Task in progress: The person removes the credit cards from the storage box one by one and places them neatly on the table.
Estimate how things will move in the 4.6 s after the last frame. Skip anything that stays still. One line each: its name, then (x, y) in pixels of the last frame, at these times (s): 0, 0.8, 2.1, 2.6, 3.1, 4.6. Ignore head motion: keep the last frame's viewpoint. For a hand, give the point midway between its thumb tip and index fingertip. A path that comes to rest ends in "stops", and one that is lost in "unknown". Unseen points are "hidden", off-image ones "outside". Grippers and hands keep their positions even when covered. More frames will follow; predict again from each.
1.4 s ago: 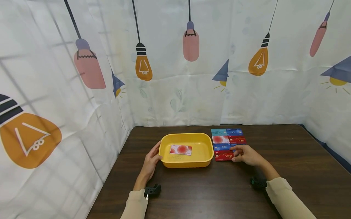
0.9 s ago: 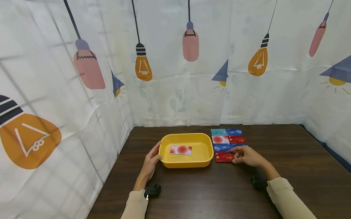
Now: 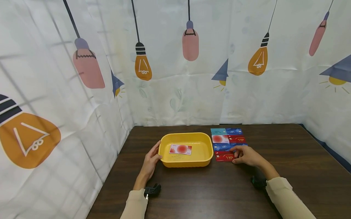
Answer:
right hand: (227, 157) (227, 158) (219, 149) (196, 145) (180, 143) (179, 152)

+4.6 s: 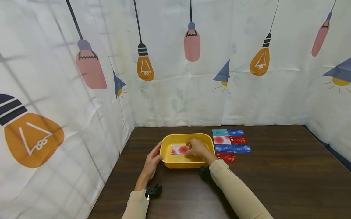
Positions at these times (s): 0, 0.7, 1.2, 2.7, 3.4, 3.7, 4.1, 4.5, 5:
white card with red circle: (182, 150) (181, 150) (181, 149) (182, 142) (187, 143) (191, 142) (198, 143) (209, 146) (218, 146)
right hand: (180, 152) (180, 152) (179, 151) (180, 143) (186, 143) (191, 142) (199, 143) (209, 145) (219, 146)

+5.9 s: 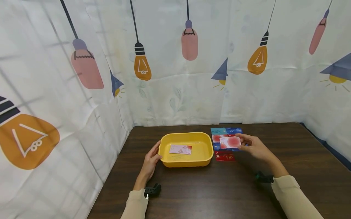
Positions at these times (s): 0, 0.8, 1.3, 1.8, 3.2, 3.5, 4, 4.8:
white card with red circle: (230, 142) (240, 146) (244, 152) (245, 156) stops
right hand: (232, 141) (242, 145) (246, 151) (248, 155) (247, 157) (247, 157) (247, 157) (235, 147)

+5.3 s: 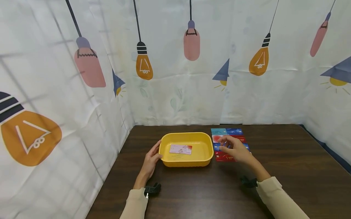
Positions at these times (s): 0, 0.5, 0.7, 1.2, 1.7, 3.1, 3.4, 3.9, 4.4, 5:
pale pink patterned card: (179, 149) (179, 149) (179, 149) (179, 149) (179, 149) (179, 149) (178, 148) (178, 146) (178, 141) (185, 137)
right hand: (215, 147) (192, 144) (183, 144) (177, 145) (178, 149) (178, 151) (178, 149) (178, 146) (178, 140) (185, 136)

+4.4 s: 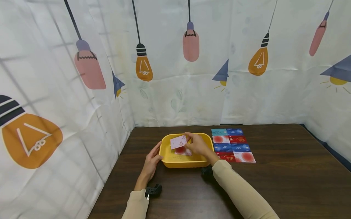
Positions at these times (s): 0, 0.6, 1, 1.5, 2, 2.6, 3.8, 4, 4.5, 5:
pale pink patterned card: (179, 142) (185, 138) (194, 137) (204, 141) (214, 144) (223, 148) (227, 159) (226, 162) (227, 165) (228, 167)
right hand: (179, 141) (186, 137) (195, 137) (206, 140) (215, 144) (226, 148) (230, 159) (229, 162) (230, 165) (232, 169)

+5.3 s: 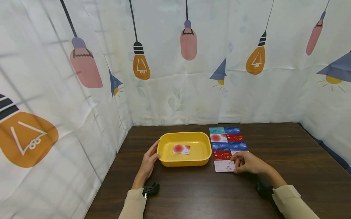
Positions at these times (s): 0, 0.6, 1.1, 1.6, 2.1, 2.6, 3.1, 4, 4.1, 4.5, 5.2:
right hand: (229, 168) (229, 169) (229, 169) (230, 169) (230, 169) (229, 169) (219, 159) (180, 147) (179, 147) (180, 150) (181, 151)

